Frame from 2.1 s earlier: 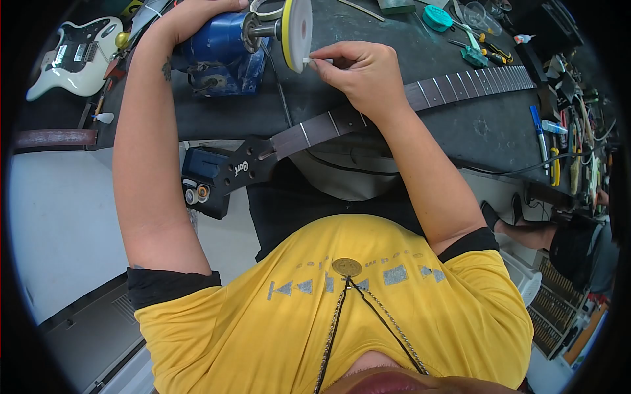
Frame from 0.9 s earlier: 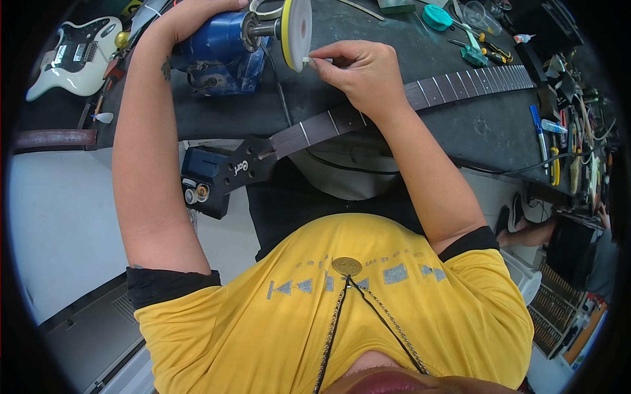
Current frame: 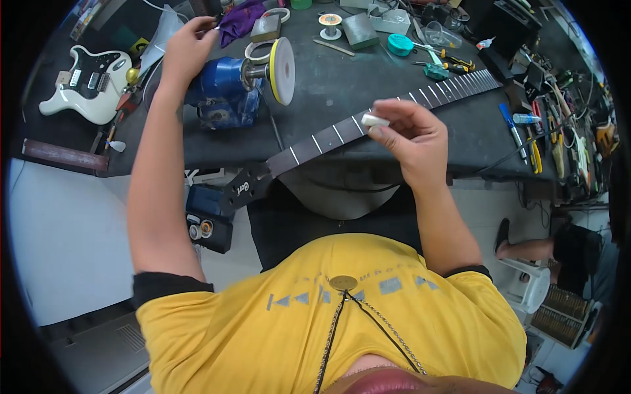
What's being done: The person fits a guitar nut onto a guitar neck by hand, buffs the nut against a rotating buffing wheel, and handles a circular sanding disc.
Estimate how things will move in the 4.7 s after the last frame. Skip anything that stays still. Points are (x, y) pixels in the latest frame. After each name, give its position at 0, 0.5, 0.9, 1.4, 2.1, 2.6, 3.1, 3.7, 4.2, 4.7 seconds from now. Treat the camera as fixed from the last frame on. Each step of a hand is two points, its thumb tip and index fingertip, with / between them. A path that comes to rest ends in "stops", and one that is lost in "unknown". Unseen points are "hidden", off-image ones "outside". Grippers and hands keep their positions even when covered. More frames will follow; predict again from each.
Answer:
small white guitar nut: (375, 121) (314, 161) (315, 170) (308, 166) (269, 169) stops
left hand: (216, 33)/(215, 23) (315, 183)/(309, 159) (315, 183)/(308, 150) (312, 187)/(302, 155) (271, 182)/(261, 159) (273, 182)/(265, 157) (275, 181)/(268, 157) (271, 181)/(258, 141) (274, 179)/(261, 139) (173, 258)/(173, 248)
right hand: (372, 127)/(374, 108) (325, 167)/(320, 156) (320, 170)/(312, 164) (316, 173)/(308, 169) (339, 120)/(347, 113) stops

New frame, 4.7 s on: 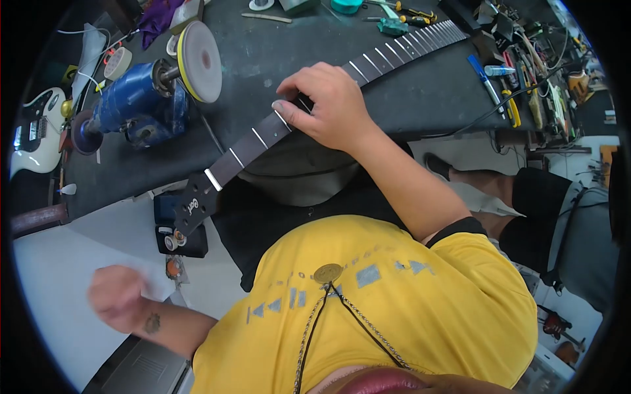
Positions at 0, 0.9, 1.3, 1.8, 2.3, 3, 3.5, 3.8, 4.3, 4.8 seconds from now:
left hand: (144, 319)/(140, 309) (101, 114)/(91, 88) (115, 74)/(125, 68) (116, 81)/(123, 73) (118, 79)/(124, 71) (117, 76)/(124, 69) (117, 77)/(123, 69) (116, 81)/(122, 74) (117, 79)/(123, 72) (117, 76)/(123, 70)
right hand: (280, 106)/(287, 94) (306, 11)/outside outside outside outside (224, 66)/outside (270, 8)/outside (322, 21)/outside (294, 20)/outside (218, 81)/(252, 16)

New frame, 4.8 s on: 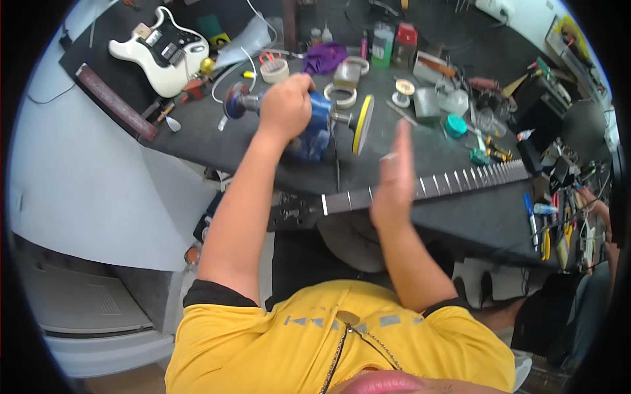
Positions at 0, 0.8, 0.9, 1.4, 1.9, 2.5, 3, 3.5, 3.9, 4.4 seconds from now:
round gray-white sanding disc: (366, 125) (366, 125) (366, 125) (367, 124) (368, 124) (367, 125) (365, 128) (384, 134) (530, 183) (505, 203)
left hand: (304, 88)/(309, 87) (304, 89)/(310, 87) (304, 90)/(309, 89) (227, 92)/(224, 87) (226, 107)/(223, 104) (230, 115)/(228, 113) (230, 115)/(227, 110) (322, 93)/(320, 90) stops
right hand: (394, 150)/(414, 120) (372, 120)/(380, 104) (373, 113)/(377, 102) (372, 114)/(373, 108) (370, 115)/(372, 110) (369, 117)/(370, 110) (360, 122)/(366, 115) (393, 132)/(394, 127) (539, 187)/(540, 178) (513, 208)/(513, 203)

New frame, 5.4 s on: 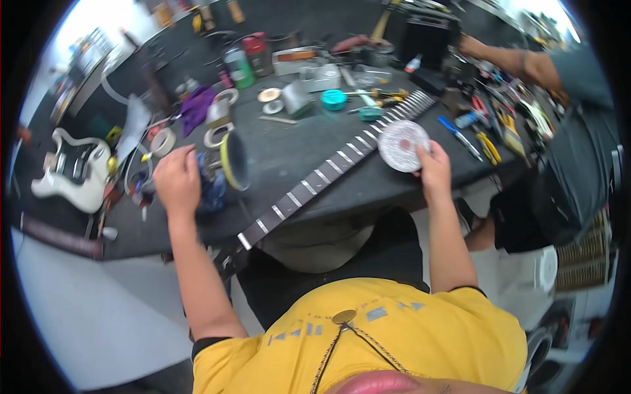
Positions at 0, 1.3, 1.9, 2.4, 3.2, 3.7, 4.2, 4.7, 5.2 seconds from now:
round gray-white sanding disc: (404, 146) (473, 41) (454, 77) (447, 76) (429, 76) (466, 47) (472, 50) (393, 95) (369, 127)
right hand: (417, 143)/(413, 141) (481, 57)/(477, 51) (457, 92)/(452, 84) (455, 90)/(453, 79) (445, 89)/(438, 80) (484, 69)/(474, 54) (490, 69)/(480, 52) (414, 98)/(405, 96) (382, 129)/(378, 125)

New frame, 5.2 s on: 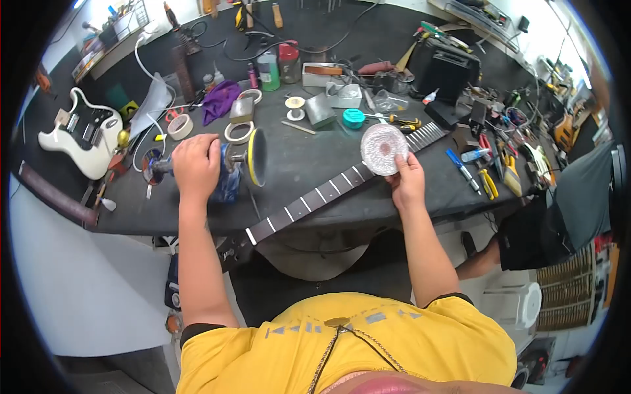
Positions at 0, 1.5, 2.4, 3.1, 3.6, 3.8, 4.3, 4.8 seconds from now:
small white guitar nut: (251, 236) (251, 236) (251, 236) (251, 236) (250, 235) (249, 233) (266, 220) (264, 223)
round gray-white sanding disc: (385, 149) (296, 156) (315, 122) (284, 150) (317, 150) (318, 151) (316, 157) (317, 157)
left hand: (215, 142)/(214, 138) (215, 143)/(215, 136) (215, 142)/(214, 137) (216, 140)/(215, 134) (254, 246)/(249, 235) (254, 243)/(247, 234) (273, 232)/(263, 215) (269, 235)/(265, 216)
right hand: (397, 153)/(393, 148) (301, 154)/(314, 145) (322, 125)/(321, 124) (297, 145)/(296, 143) (331, 146)/(335, 146) (330, 148)/(337, 146) (326, 153)/(333, 147) (327, 153)/(333, 146)

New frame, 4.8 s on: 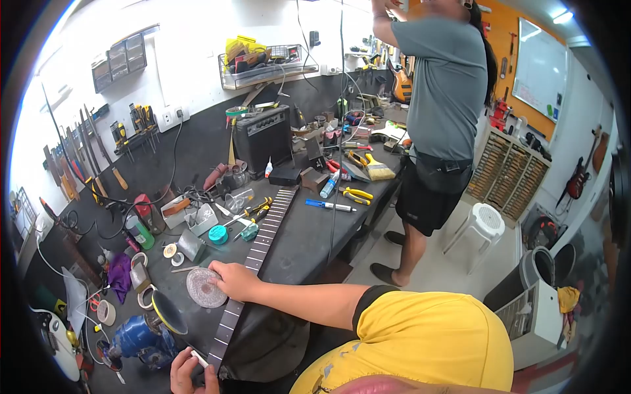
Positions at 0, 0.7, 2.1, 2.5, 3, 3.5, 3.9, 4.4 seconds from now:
small white guitar nut: (199, 360) (209, 352) (218, 354) (221, 356) (233, 354) (245, 352) (253, 348) (254, 347)
left hand: (205, 366)/(191, 355) (211, 359)/(202, 348) (223, 362)/(209, 352) (225, 365)/(211, 355) (241, 366)/(227, 357) (251, 366)/(238, 355) (257, 359)/(249, 349) (261, 358)/(253, 350)

